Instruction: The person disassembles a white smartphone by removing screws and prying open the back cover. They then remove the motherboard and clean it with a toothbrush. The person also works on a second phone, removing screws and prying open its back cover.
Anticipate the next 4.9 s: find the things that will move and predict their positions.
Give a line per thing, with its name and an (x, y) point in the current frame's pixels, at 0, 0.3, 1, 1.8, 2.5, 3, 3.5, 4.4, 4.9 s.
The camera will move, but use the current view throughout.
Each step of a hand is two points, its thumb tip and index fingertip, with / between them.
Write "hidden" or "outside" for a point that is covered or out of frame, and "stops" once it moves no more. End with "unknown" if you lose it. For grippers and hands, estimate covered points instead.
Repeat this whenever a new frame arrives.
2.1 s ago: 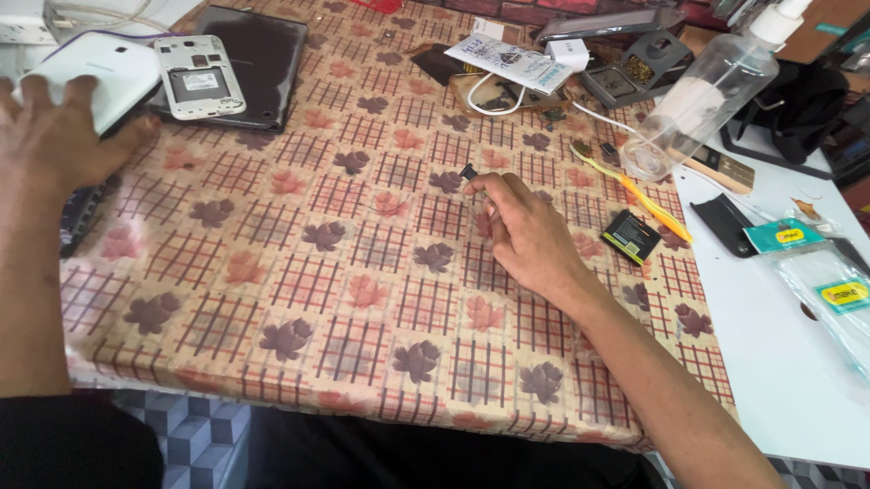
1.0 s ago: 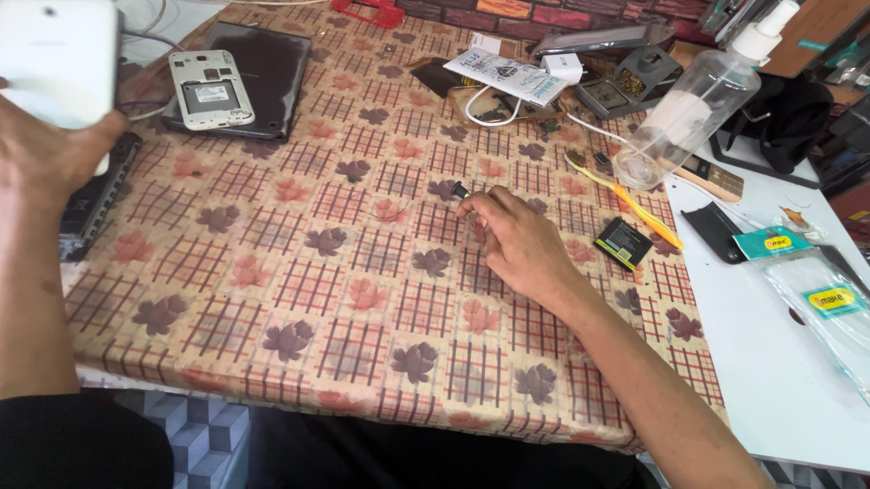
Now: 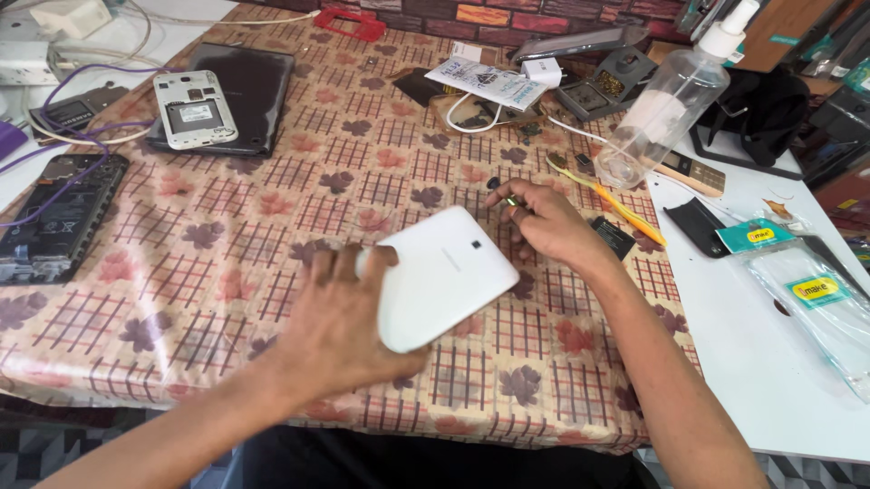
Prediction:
white back cover: (435, 277) (458, 297) (441, 247) (374, 263) (334, 271) stops
tablet body with white battery: hidden (436, 245) (498, 335) (498, 335) (487, 324) (496, 315) stops
black and green screwdriver: (513, 201) (513, 205) (557, 195) (566, 210) (540, 190) (553, 155) (501, 164) (494, 169) (492, 171)
left hand: (419, 358)/(384, 251) (481, 373)/(430, 265) (445, 255)/(422, 238) (331, 249)/(338, 235) (426, 300)/(431, 239) (455, 296)/(474, 203) (439, 220)/(464, 198) (446, 223)/(463, 202) unknown
right hand: (515, 213)/(489, 206) (513, 219)/(489, 213) (546, 179)/(526, 164) (539, 243)/(529, 224) (516, 263)/(515, 196) (543, 177)/(564, 106) (490, 188)/(535, 120) (488, 191)/(520, 124) (485, 191)/(517, 124)

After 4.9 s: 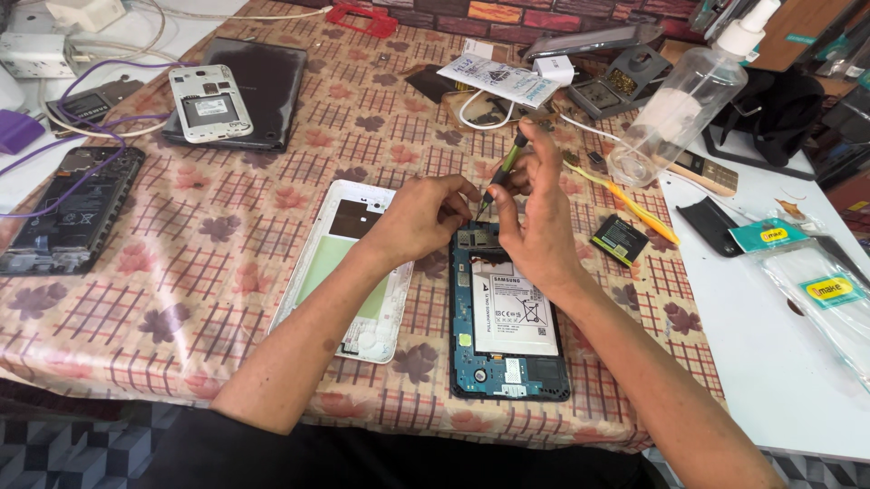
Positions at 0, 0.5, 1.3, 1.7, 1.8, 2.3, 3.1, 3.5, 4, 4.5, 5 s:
right hand: (496, 189)/(530, 122) (496, 189)/(532, 123) (476, 196)/(513, 143) (475, 197)/(511, 143) (475, 196)/(512, 142) (489, 192)/(521, 125) (509, 183)/(542, 131) (490, 185)/(534, 133) (500, 188)/(545, 131) (502, 191)/(545, 133) (513, 185)/(549, 131)

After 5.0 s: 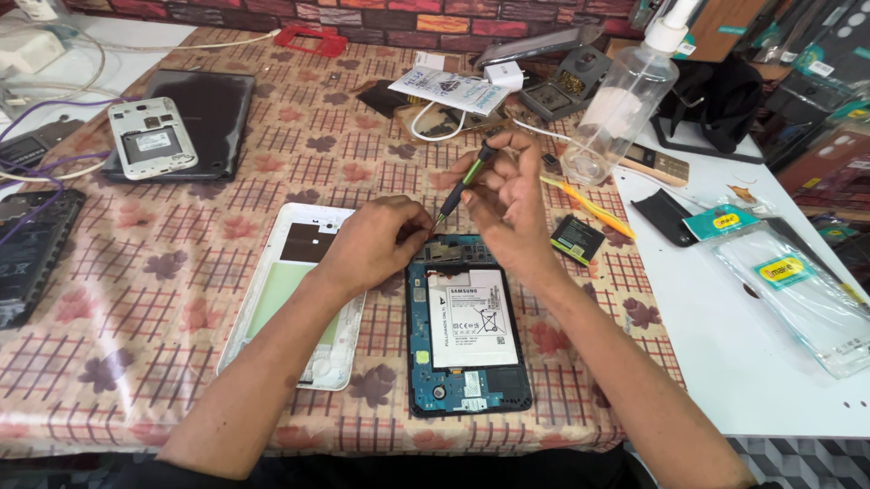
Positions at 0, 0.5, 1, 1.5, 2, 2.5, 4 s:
black and green screwdriver: (462, 185) (467, 182) (547, 138) (551, 133) (590, 121) (617, 120) (472, 325)
left hand: (422, 239)/(424, 229) (424, 235)/(424, 229) (416, 234)/(425, 223) (415, 234)/(424, 219) (415, 236)/(427, 222) (409, 236)/(421, 224) (478, 299)/(497, 250)
right hand: (460, 198)/(486, 143) (463, 192)/(494, 136) (541, 148)/(589, 101) (542, 143)/(591, 94) (584, 126)/(645, 78) (613, 124)/(670, 80) (489, 334)/(471, 280)

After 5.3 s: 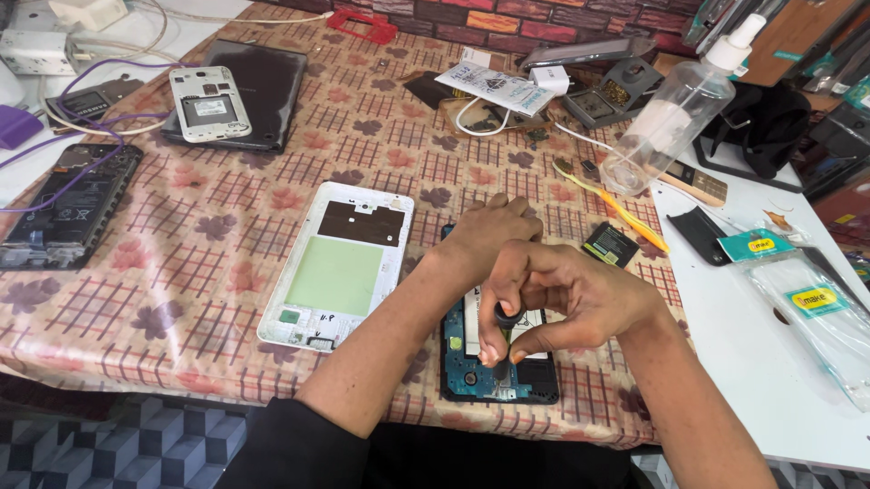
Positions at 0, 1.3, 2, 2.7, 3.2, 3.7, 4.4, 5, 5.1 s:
black and green screwdriver: (506, 333) (508, 344) (516, 342) (523, 335) (529, 336) (532, 336) (537, 339) stops
left hand: (523, 262)/(530, 237) (512, 286)/(535, 244) (476, 351)/(537, 275) (464, 373)/(544, 284) (468, 372)/(542, 290) (501, 349)/(518, 330) (491, 377)/(508, 362) (488, 398)/(512, 368) (493, 402)/(510, 371)
right hand: (516, 358)/(522, 308) (525, 365)/(532, 320) (525, 382)/(532, 312) (536, 368)/(543, 300) (535, 355)/(553, 305) (541, 357)/(557, 304) (552, 355)/(574, 313) (548, 357)/(565, 318) (549, 351)/(563, 312)

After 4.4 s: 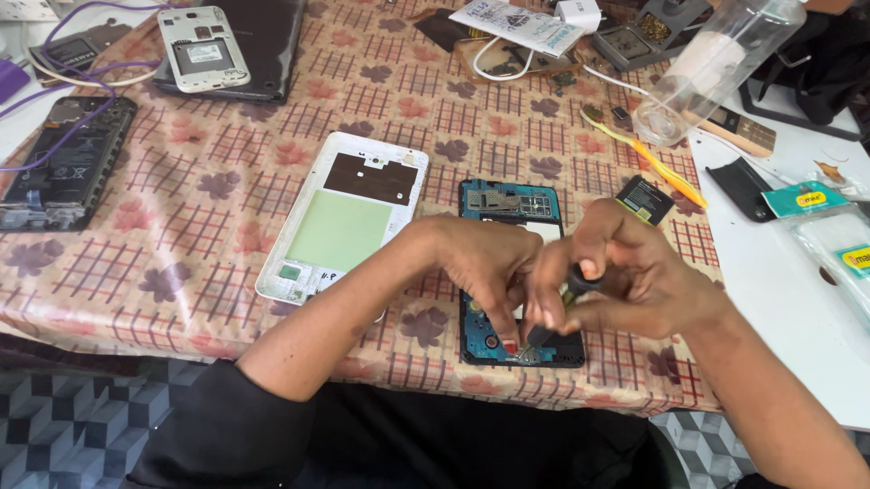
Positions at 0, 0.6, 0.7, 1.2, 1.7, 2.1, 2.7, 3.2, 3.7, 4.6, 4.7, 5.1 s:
black and green screwdriver: (560, 304) (565, 308) (563, 307) (664, 144) (577, 164) (571, 166) (569, 165) (566, 167) (563, 168) (631, 126) (644, 117) (643, 117)
left hand: (506, 342)/(525, 327) (503, 364)/(529, 334) (509, 368)/(527, 336) (498, 357)/(508, 342) (496, 358)/(501, 345) (505, 360)/(499, 355) (495, 353)/(504, 339) (489, 385)/(510, 350) (498, 371)/(509, 357) (566, 264)/(577, 240) (585, 233)/(594, 205) (594, 216)/(587, 191)
right hand: (576, 321)/(604, 275) (573, 323)/(594, 281) (573, 316)/(592, 274) (657, 165)/(724, 94) (587, 168)/(629, 103) (577, 170)/(618, 113) (571, 163)/(612, 113) (569, 164)/(607, 115) (566, 163)/(605, 115) (635, 123)/(687, 86) (653, 116)/(704, 84) (659, 115)/(709, 90)

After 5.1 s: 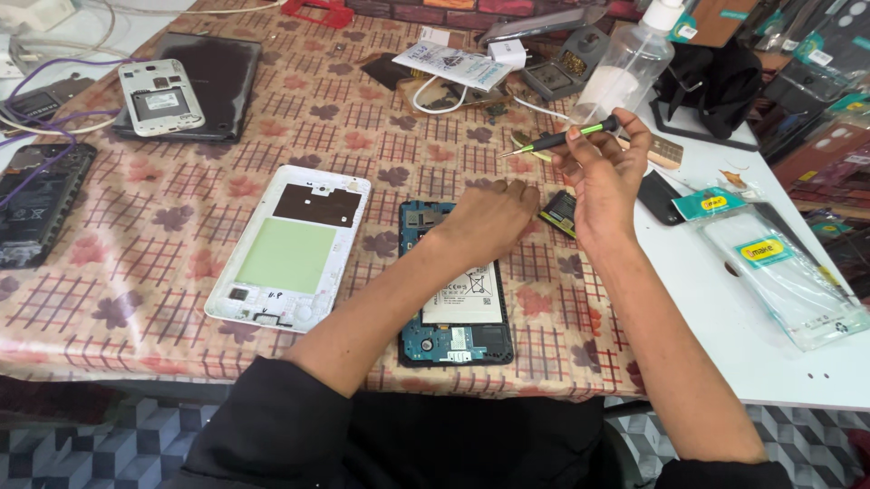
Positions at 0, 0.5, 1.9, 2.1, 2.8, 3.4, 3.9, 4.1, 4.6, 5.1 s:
black and green screwdriver: (564, 137) (564, 140) (522, 164) (543, 157) (460, 220) (474, 222) (487, 223) stops
blue motherboard: (412, 322) (412, 322) (397, 287) (388, 283) (255, 217) (314, 232) (363, 299) (360, 295) (346, 312) (351, 314)
yellow toothbrush: (536, 153) (536, 153) (536, 153) (536, 153) (536, 153) (536, 153) (567, 172) (566, 172) (522, 201) (528, 238)
left hand: (533, 226)/(525, 204) (533, 233)/(533, 210) (445, 233)/(443, 212) (450, 225)/(446, 201) (403, 94)/(410, 85) (434, 135)/(442, 128) (459, 255)/(468, 220) (454, 251)/(457, 210) (432, 272)/(448, 241) (438, 271)/(443, 253)
right hand: (576, 135)/(617, 112) (571, 137)/(612, 113) (520, 161)/(553, 117) (544, 150)/(582, 111) (493, 307)/(450, 238) (493, 327)/(446, 213) (580, 197)/(578, 173) (582, 193)/(581, 172) (559, 209)/(546, 198) (566, 246)/(543, 232)

